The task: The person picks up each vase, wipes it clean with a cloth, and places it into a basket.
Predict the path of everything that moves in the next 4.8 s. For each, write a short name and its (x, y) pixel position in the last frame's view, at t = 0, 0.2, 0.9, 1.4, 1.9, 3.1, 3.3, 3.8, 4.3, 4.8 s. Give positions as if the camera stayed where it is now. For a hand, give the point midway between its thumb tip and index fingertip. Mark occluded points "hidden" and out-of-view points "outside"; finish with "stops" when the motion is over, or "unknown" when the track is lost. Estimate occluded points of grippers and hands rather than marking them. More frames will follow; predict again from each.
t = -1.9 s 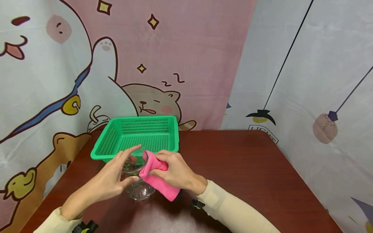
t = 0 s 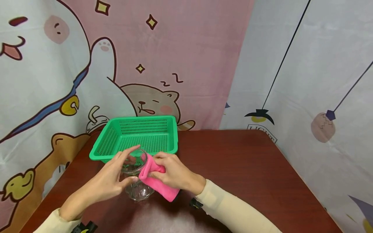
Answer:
pink cloth: (158, 179) (160, 180) (165, 186) (167, 189) (167, 189) (163, 184) (162, 183) (158, 179) (159, 173) (163, 171)
right hand: (151, 172) (152, 174) (163, 186) (165, 189) (163, 188) (154, 177) (153, 174) (150, 171) (151, 164) (156, 161)

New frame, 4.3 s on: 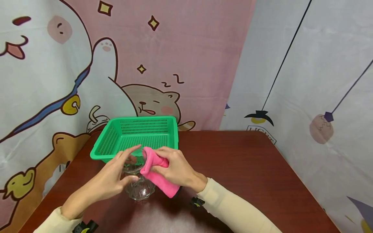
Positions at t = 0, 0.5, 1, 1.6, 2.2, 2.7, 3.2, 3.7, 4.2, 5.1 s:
pink cloth: (160, 173) (164, 171) (175, 170) (186, 177) (198, 184) (207, 186) (215, 186) (219, 190) (218, 192) (217, 194)
right hand: (152, 164) (157, 161) (167, 161) (178, 168) (189, 177) (199, 180) (207, 180) (210, 184) (207, 186) (206, 172)

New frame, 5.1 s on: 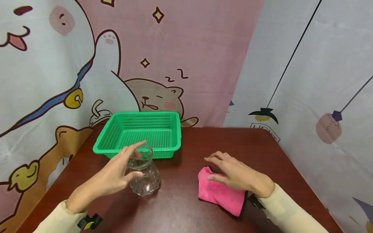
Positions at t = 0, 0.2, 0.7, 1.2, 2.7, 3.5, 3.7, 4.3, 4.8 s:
clear glass vase: (143, 172) (143, 172) (143, 172) (143, 172) (142, 171) (140, 164) (139, 160) (133, 138) (135, 120)
left hand: (149, 158) (149, 158) (149, 159) (148, 159) (150, 169) (147, 162) (144, 158) (139, 137) (139, 123)
right hand: (210, 169) (207, 158) (190, 137) (175, 130) (172, 132) (172, 132) unknown

